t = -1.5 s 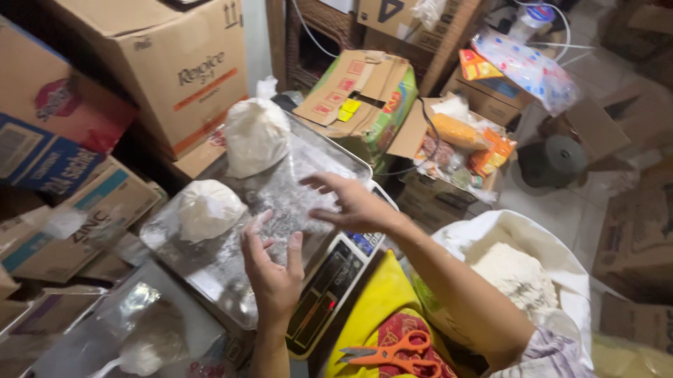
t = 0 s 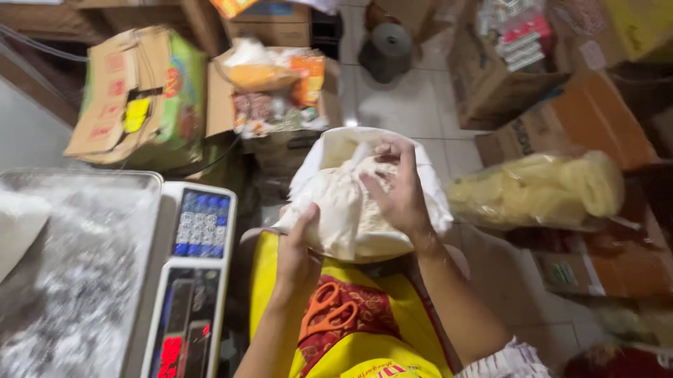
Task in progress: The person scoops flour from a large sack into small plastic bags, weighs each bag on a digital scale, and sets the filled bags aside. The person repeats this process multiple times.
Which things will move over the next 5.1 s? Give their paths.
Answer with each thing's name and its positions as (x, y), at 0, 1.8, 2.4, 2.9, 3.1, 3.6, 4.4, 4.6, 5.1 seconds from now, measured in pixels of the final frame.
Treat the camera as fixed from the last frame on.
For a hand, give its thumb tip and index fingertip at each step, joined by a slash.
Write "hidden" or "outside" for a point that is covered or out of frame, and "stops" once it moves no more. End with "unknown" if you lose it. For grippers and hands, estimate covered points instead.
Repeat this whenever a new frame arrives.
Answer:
small plastic flour bag: (334, 205) hidden (351, 207) (345, 197) (345, 195) (350, 192) (360, 176) (362, 172) (371, 164)
right hand: (354, 184)/(368, 148) (368, 190)/(379, 180) (351, 177)/(361, 177) (373, 186)/(375, 190) (373, 196)/(374, 201) (380, 187)/(389, 189) (369, 201)/(366, 179) (376, 188)/(372, 173) (395, 168)/(398, 155)

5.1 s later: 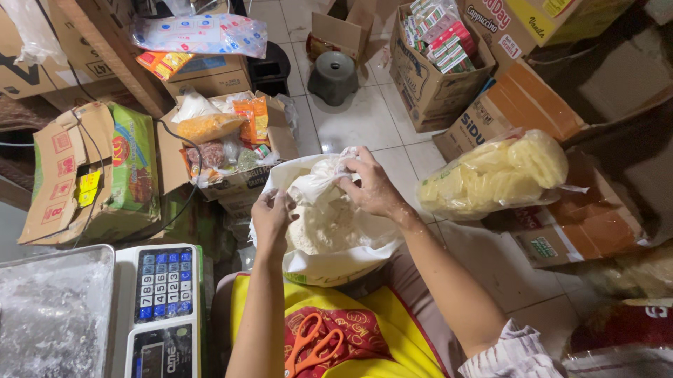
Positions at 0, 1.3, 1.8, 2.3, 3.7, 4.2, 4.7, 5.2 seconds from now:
small plastic flour bag: (318, 182) (320, 189) (324, 191) (330, 195) (324, 183) (318, 182) (201, 208) outside
left hand: (283, 191)/(283, 190) (279, 191)/(278, 191) (322, 202)/(312, 174) (314, 191)/(306, 190) (311, 182)/(302, 168) (273, 200)/(264, 188) (201, 240)/(189, 229) outside
right hand: (336, 181)/(338, 169) (348, 175)/(349, 166) (336, 179)/(338, 168) (348, 177)/(354, 172) (327, 182)/(329, 167) (338, 171)/(347, 168) (216, 183)/(222, 171) outside

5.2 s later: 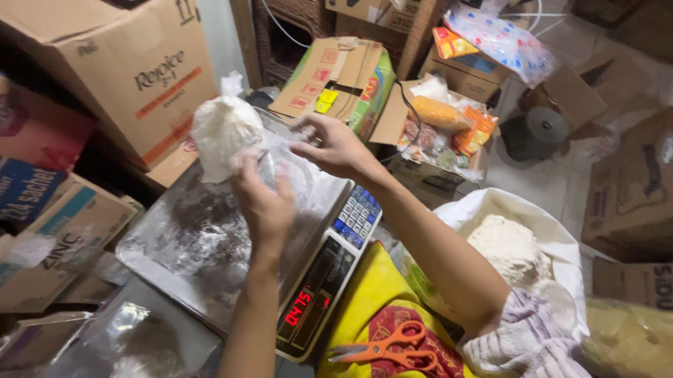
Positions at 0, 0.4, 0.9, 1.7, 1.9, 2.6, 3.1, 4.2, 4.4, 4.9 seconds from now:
larger knotted plastic flour bag: (226, 134) (215, 124) (283, 132) (529, 264) (538, 280) (497, 278) (483, 278) (459, 273) (461, 265) (481, 239)
left hand: (286, 167)/(267, 151) (223, 146)/(187, 125) (249, 143)/(250, 128) (580, 258)/(559, 245) (595, 269)/(578, 258) (540, 262)/(540, 263) (558, 249)/(528, 262) (481, 193)/(467, 206) (481, 200)/(473, 218) (485, 212)/(496, 218)
right hand: (296, 150)/(298, 132) (203, 114)/(226, 95) (281, 95)/(300, 87) (593, 231)/(614, 238) (608, 263)/(633, 267) (566, 275)/(576, 279) (559, 273)/(564, 279) (568, 280)/(567, 291) (582, 268)/(581, 271) (575, 245)/(554, 237)

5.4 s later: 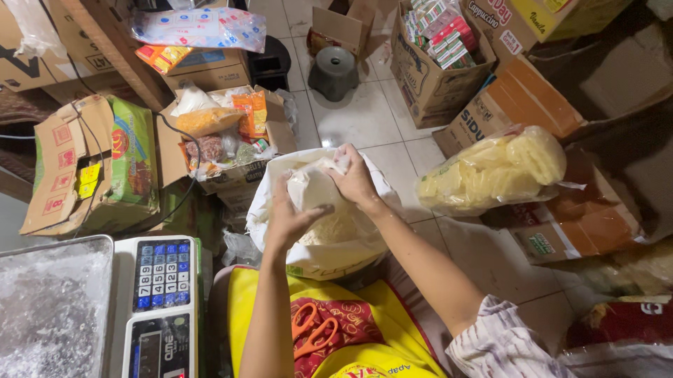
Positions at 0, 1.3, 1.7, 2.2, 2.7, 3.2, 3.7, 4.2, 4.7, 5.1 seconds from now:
larger knotted plastic flour bag: (313, 189) (317, 187) (313, 195) (308, 206) (305, 208) (303, 207) (301, 206) (303, 207) (308, 208) (311, 205)
left hand: (331, 208)/(292, 171) (317, 190)/(301, 169) (306, 204)/(301, 180) (292, 207)/(295, 188) (315, 227)/(293, 185) (296, 210)/(274, 195) (291, 217)/(281, 203) (292, 214)/(282, 200) (284, 207)/(290, 207) (297, 215)/(287, 209)
right hand: (321, 168)/(336, 158) (334, 195)/(330, 178) (327, 203)/(319, 173) (307, 216)/(310, 188) (312, 202)/(312, 176) (313, 212)/(317, 191) (318, 208)/(312, 188) (314, 215)/(306, 211) (324, 211)/(320, 192) (327, 200)/(329, 187)

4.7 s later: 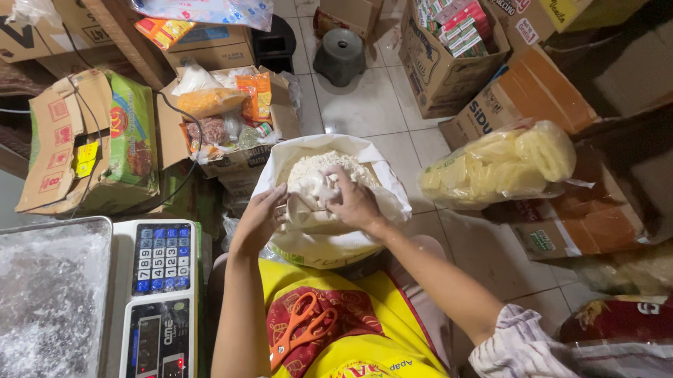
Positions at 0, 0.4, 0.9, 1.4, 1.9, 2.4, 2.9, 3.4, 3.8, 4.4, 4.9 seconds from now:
larger knotted plastic flour bag: (311, 195) (314, 192) (312, 189) (315, 191) (315, 181) (315, 181) (319, 179) (319, 174) (321, 171) (329, 177) (330, 176)
left hand: (286, 194)/(292, 193) (299, 203)/(290, 196) (306, 200)/(301, 192) (307, 194)/(297, 189) (312, 186)/(294, 176) (309, 187)/(292, 172) (307, 188)/(284, 161) (315, 189)/(291, 152) (295, 178)/(287, 159) (318, 172)/(308, 169) (316, 171)/(307, 172)
right hand: (327, 199)/(324, 180) (331, 188)/(333, 175) (334, 184)/(331, 170) (327, 188)/(329, 180) (334, 182)/(339, 170) (332, 182)/(339, 170) (350, 175)/(345, 155) (345, 168)/(350, 152) (358, 161)/(356, 149) (339, 164)/(341, 157) (349, 162)/(341, 159)

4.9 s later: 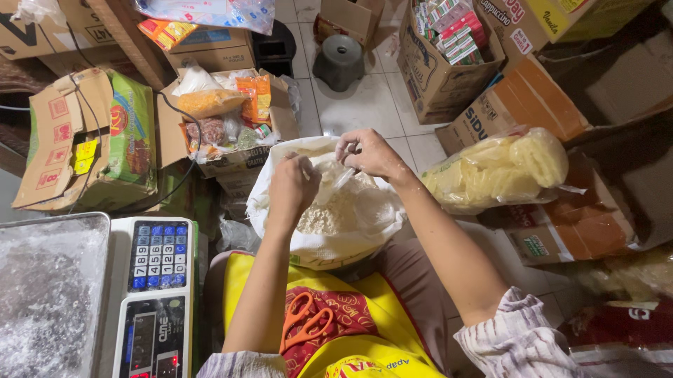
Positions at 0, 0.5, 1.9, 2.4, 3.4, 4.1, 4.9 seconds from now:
larger knotted plastic flour bag: (330, 176) (329, 175) (325, 170) (328, 169) (326, 168) (320, 165) (324, 152)
left hand: (317, 171)/(308, 172) (310, 168)/(304, 165) (312, 168)/(300, 152) (311, 162)/(297, 148) (308, 158)/(303, 152) (294, 167)/(292, 154) (303, 153)/(299, 144)
right hand: (349, 162)/(342, 160) (351, 158)/(339, 152) (344, 167)/(343, 146) (340, 165)/(346, 160) (335, 175)/(341, 154) (347, 168)/(351, 157) (358, 130)/(359, 115)

